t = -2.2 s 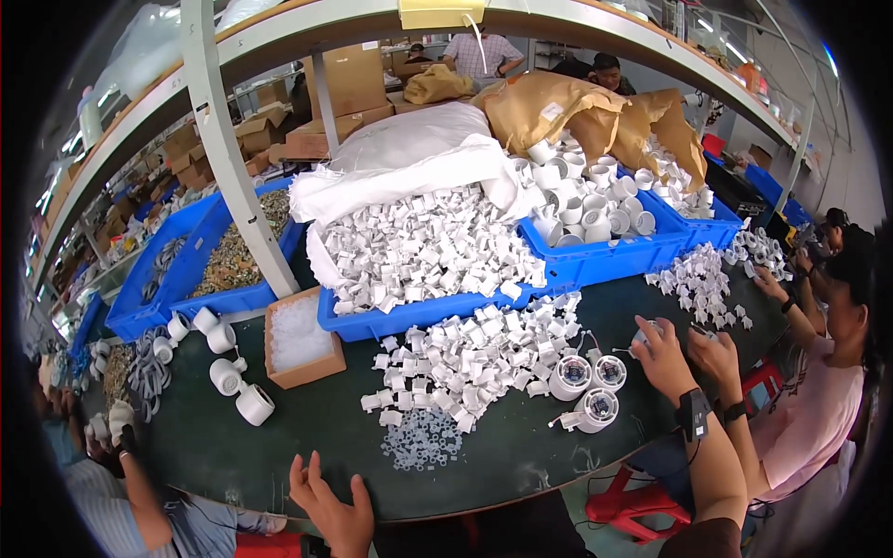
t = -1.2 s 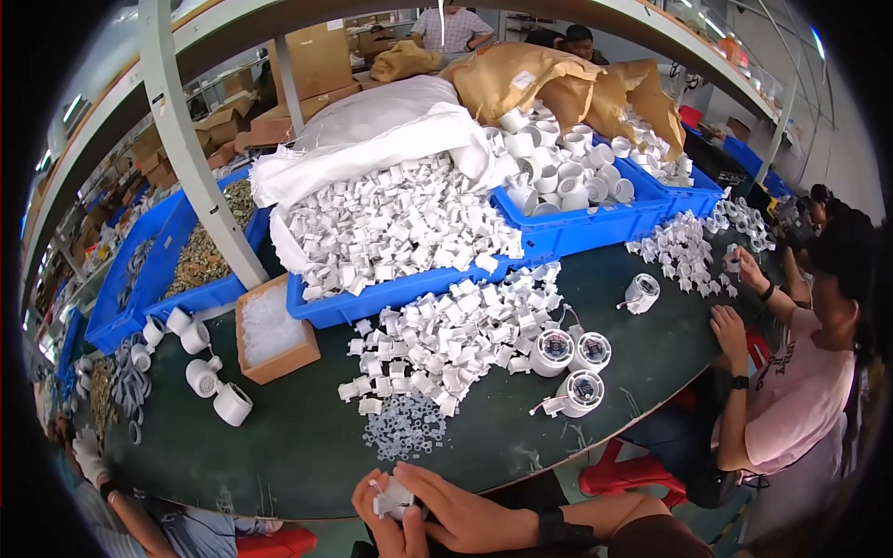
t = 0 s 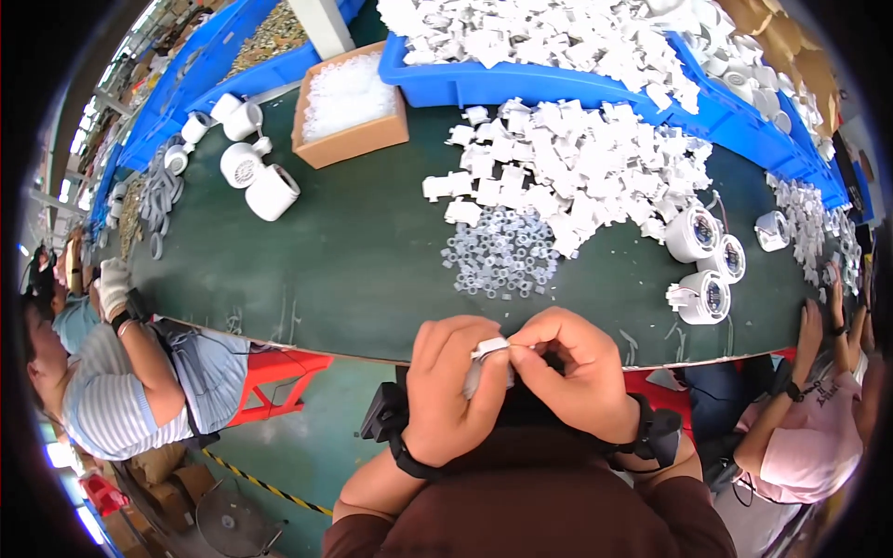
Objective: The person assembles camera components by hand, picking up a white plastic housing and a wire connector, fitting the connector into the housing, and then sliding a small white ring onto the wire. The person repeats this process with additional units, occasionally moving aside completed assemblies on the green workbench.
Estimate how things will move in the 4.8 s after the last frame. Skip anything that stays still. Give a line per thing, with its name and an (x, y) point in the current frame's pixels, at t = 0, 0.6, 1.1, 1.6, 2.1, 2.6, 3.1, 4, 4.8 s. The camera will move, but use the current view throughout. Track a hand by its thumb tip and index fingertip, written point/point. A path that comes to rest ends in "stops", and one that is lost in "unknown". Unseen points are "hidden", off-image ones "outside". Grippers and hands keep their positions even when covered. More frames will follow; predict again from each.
white cylindrical camera housing with wire: (481, 371) (482, 379) (494, 383) (468, 369) (482, 347) (477, 377) (485, 371) (493, 370) (310, 270)
small white plastic bracket cover: hidden (578, 247) (514, 325) (535, 356) (500, 345) (484, 352) (504, 346) hidden hidden
left hand: (496, 356)/(497, 337) (492, 362)/(492, 349) (500, 366)/(514, 355) (477, 349)/(483, 333) (485, 360)/(487, 316) (500, 364)/(491, 327) (499, 358)/(500, 329) (505, 357)/(500, 339) (350, 303)/(296, 260)
right hand: (518, 350)/(516, 343) (590, 266)/(587, 254) (543, 352)/(527, 344) (535, 375)/(521, 326) (501, 372)/(495, 323) (506, 371)/(498, 331) (596, 270)/(595, 261) (509, 348)/(510, 339) (650, 320)/(683, 279)

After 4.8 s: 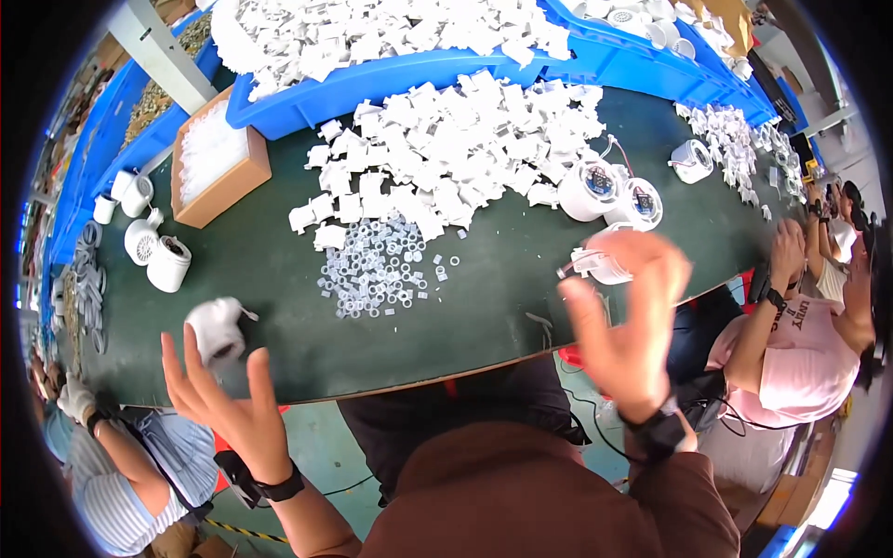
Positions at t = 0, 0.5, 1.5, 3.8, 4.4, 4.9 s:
white cylindrical camera housing with wire: (216, 329) (172, 301) stops
white cylindrical camera housing with wire: (607, 261) (574, 292) (385, 395) (425, 424) (407, 413) (381, 388)
small white plastic bracket cover: hidden hidden hidden (524, 294) (417, 359) (419, 368)
left hand: (258, 352)/(198, 326) (423, 392)/(422, 355) (404, 384)/(398, 352) (414, 393)/(425, 381) (390, 394)/(398, 379) (394, 367)/(390, 329)
right hand: (559, 297)/(584, 245) (555, 323)/(579, 252) (438, 376)/(426, 367) (534, 302)/(529, 256) (430, 378)/(396, 344) (431, 393)/(405, 347)

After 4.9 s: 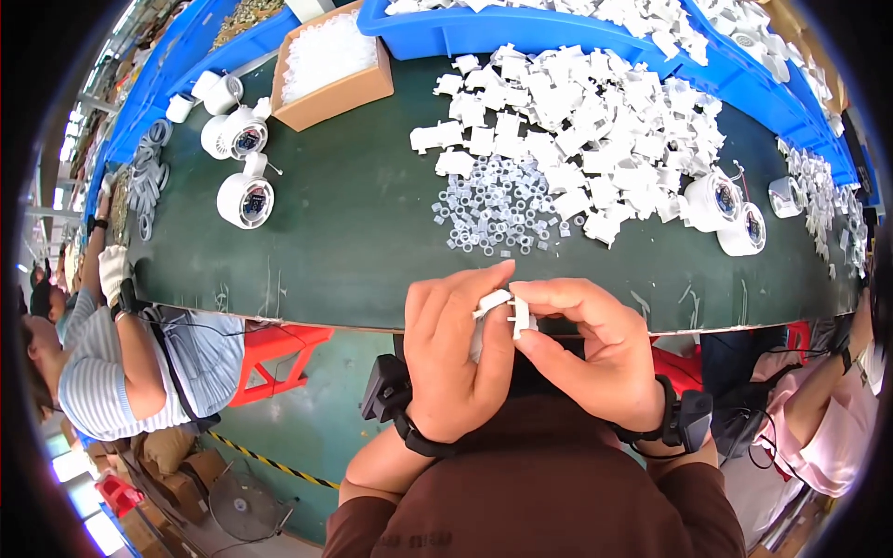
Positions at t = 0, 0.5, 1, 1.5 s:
white cylindrical camera housing with wire: (484, 328) (499, 306) (484, 336) (496, 332)
small white plastic bracket cover: (523, 317) (516, 305) (495, 315) (518, 304)
left hand: (494, 311)/(504, 270) (505, 322)/(507, 270) (500, 324)/(496, 288) (514, 315)/(508, 291)
right hand: (526, 347)/(516, 291) (511, 332)/(516, 287) (545, 308)/(540, 276) (589, 243)/(586, 234)

